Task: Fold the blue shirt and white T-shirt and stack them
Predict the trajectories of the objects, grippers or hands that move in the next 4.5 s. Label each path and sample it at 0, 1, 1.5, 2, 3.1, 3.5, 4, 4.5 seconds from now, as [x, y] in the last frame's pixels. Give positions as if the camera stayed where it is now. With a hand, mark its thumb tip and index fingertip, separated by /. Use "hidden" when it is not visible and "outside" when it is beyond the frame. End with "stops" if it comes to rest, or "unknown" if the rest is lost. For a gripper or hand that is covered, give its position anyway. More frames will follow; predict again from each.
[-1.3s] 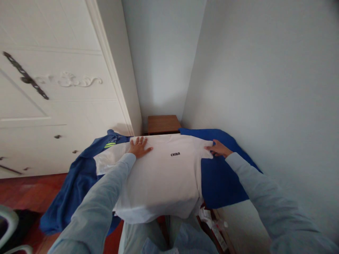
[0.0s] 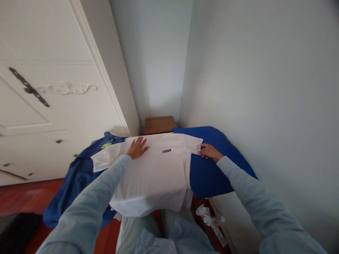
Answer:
left hand: [147, 147]/[145, 140] [144, 149]/[145, 147] [170, 164]/[170, 155] [170, 165]/[171, 157] [167, 160]/[167, 155] [168, 161]/[167, 155] [168, 161]/[167, 154] [167, 160]/[166, 152]
right hand: [198, 153]/[199, 146] [198, 146]/[202, 147] [195, 141]/[201, 142] [174, 149]/[176, 147] [182, 144]/[177, 140] [173, 142]/[165, 140] [177, 135]/[172, 136] [181, 148]/[178, 143]

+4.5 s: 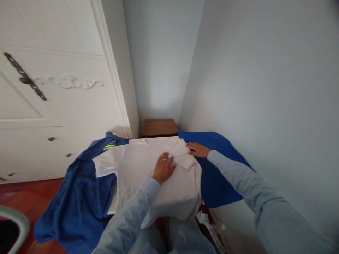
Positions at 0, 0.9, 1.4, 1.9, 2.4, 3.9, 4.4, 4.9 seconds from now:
white T-shirt: [157, 176] [157, 176] [158, 178] [157, 177] [157, 178] hidden hidden [164, 182]
left hand: [175, 165]/[173, 157] [175, 165]/[171, 154] [171, 165]/[169, 154] [174, 188]/[172, 171] [173, 188]/[172, 171] unknown
right hand: [188, 153]/[185, 147] [197, 169]/[192, 162] [202, 169]/[196, 162] [198, 209]/[199, 214] [195, 210]/[196, 215] [175, 187]/[173, 187] [129, 167]/[124, 167] [152, 174]/[145, 176]

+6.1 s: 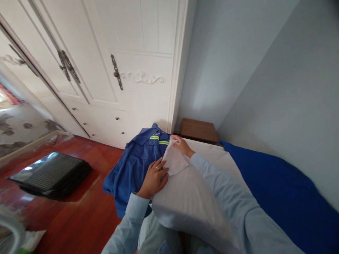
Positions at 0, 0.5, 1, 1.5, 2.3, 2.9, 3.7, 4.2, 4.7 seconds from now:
white T-shirt: [195, 185] [195, 191] [200, 188] [200, 188] [200, 188] [198, 189] [212, 246] outside outside
left hand: [166, 174]/[169, 170] [170, 184]/[170, 173] [186, 190]/[182, 174] [183, 189]/[182, 175] [153, 206]/[153, 201] [166, 235]/[162, 229] outside outside outside
right hand: [170, 144]/[170, 138] [169, 150]/[167, 143] [173, 166]/[169, 157] [207, 180]/[205, 166] outside/[230, 252] outside/[239, 250] outside unknown

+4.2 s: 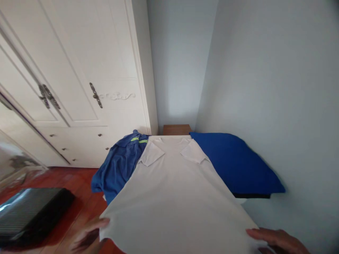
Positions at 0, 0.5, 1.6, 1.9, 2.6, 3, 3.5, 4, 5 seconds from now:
white T-shirt: [174, 194] [173, 189] [176, 157] [175, 158] [173, 152] stops
left hand: [108, 231]/[101, 223] [105, 193]/[108, 192] [148, 133]/[147, 135] [149, 135]/[146, 135] [138, 167]/[138, 160] [133, 165]/[133, 161] [171, 175]/[173, 176] [174, 167]/[178, 168] [174, 169]/[175, 170]

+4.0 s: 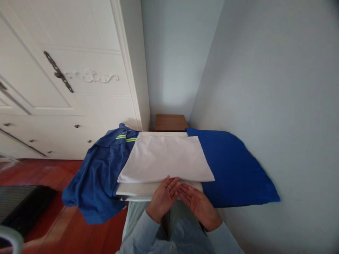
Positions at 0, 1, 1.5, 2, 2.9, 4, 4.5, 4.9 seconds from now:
white T-shirt: [166, 159] [167, 160] [167, 159] [167, 160] [169, 157] [245, 149] [228, 159] [229, 159]
left hand: [170, 177]/[175, 179] [169, 179]/[171, 180] [129, 183]/[129, 178] [135, 162]/[133, 160] [141, 153]/[136, 149] [211, 120]/[213, 113] [202, 124]/[201, 126] [195, 135]/[191, 133]
right hand: [189, 188]/[183, 186] [200, 148]/[194, 152] [188, 137]/[187, 138] [180, 142]/[183, 142] [181, 138]/[180, 137] [278, 150]/[282, 149] [258, 170]/[252, 169] [255, 178]/[248, 173]

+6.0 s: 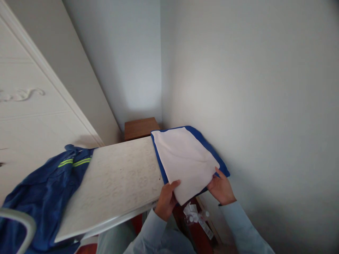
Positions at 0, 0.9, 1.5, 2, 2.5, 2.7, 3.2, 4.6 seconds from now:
left hand: [182, 181]/[182, 179] [164, 175]/[162, 188] [162, 142]/[161, 137] [156, 144]/[157, 139] [157, 142]/[157, 139] [159, 140]/[157, 135] [163, 144]/[159, 139] [161, 186]/[166, 180]
right hand: [212, 168]/[208, 164] [217, 153]/[219, 150] [181, 129]/[183, 130] [178, 131]/[179, 132] [181, 127]/[183, 125] [170, 130]/[170, 125] [163, 136]/[161, 131] [159, 186]/[159, 186]

